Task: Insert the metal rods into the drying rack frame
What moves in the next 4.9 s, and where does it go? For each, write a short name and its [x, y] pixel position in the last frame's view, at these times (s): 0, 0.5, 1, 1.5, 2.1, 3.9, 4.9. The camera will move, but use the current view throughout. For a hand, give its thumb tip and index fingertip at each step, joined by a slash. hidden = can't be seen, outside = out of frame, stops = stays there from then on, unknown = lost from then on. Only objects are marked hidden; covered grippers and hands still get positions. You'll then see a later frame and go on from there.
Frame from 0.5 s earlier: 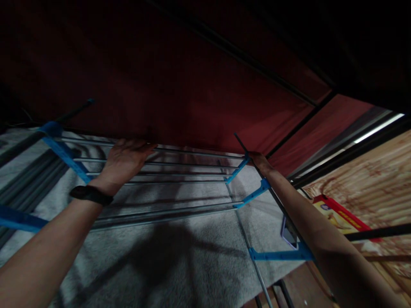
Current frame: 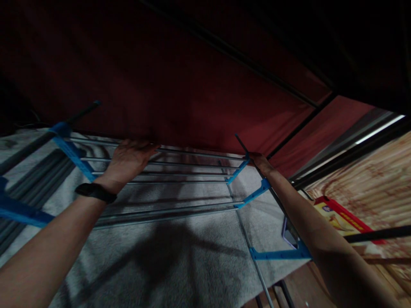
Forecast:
left hand: [153, 154]/[159, 147] [154, 153]/[159, 146] [153, 152]/[159, 146] [153, 153]/[160, 147] [156, 153]/[161, 146] [65, 142]/[68, 139] [68, 142]/[60, 137]
right hand: [245, 154]/[244, 156] [247, 154]/[247, 157] [246, 155]/[246, 156] [245, 154]/[245, 156] [245, 154]/[245, 158] [239, 162]/[240, 162] [238, 163]/[238, 156]

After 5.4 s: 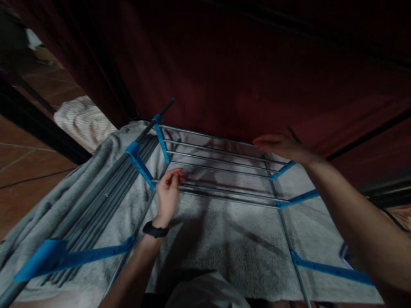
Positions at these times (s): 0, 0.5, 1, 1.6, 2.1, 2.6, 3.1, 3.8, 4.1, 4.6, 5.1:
left hand: [177, 174]/[181, 172] [135, 183]/[132, 181] [164, 163]/[161, 159] [168, 168]/[170, 160] stops
right hand: [256, 146]/[250, 145] [215, 176]/[211, 169] [210, 171]/[208, 171] [210, 171]/[207, 170] [209, 171]/[207, 172] [207, 171]/[208, 172] [207, 169]/[207, 173] [207, 169]/[206, 173] [206, 170]/[206, 170] [205, 169]/[206, 173] [206, 170]/[207, 168]

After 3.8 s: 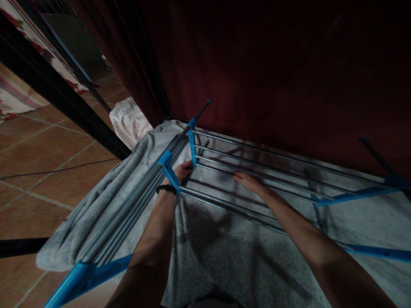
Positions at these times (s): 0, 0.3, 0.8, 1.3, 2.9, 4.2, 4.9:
left hand: [195, 173]/[199, 164] [195, 173]/[199, 164] [195, 174]/[200, 163] [197, 172]/[198, 163] [174, 174]/[171, 168] [246, 214]/[251, 211] [247, 215]/[251, 212]
right hand: [235, 177]/[233, 181] [233, 177]/[233, 177] [233, 177]/[233, 180] [234, 178]/[234, 175] [259, 213]/[256, 209] [323, 245]/[324, 241] [324, 244]/[322, 242]

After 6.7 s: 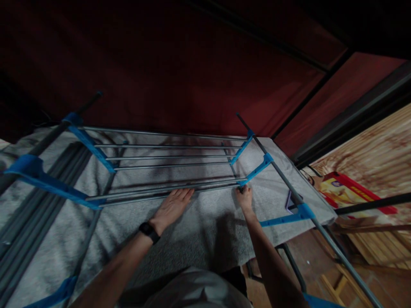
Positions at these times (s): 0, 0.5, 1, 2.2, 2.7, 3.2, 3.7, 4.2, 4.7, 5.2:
left hand: [186, 202]/[195, 195] [199, 141]/[204, 126] [196, 138]/[199, 138] [192, 136]/[196, 141] [196, 138]/[195, 138] [195, 137]/[192, 139] [189, 138]/[187, 135] [176, 137]/[172, 137] [176, 137]/[173, 136] [162, 156]/[164, 145]
right hand: [239, 191]/[241, 188] [242, 154]/[250, 146] [244, 142]/[244, 138] [243, 143]/[243, 143] stops

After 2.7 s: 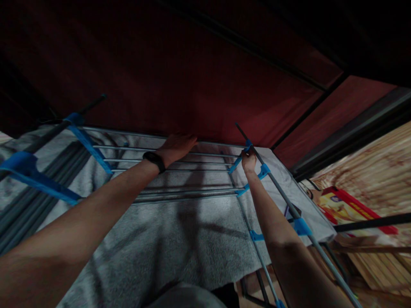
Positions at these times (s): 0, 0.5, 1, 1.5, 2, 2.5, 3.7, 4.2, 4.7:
left hand: [198, 144]/[196, 145] [196, 143]/[193, 145] [190, 144]/[188, 141] [177, 143]/[174, 142] [178, 143]/[175, 141] [163, 160]/[165, 150] [92, 204]/[88, 208] [98, 193]/[96, 197] [100, 200]/[99, 198]
right hand: [243, 151]/[242, 151] [243, 152]/[242, 150] [242, 150]/[242, 150] [242, 151]/[243, 153] [242, 152]/[243, 154] [242, 152]/[243, 152] [238, 192]/[239, 193] unknown

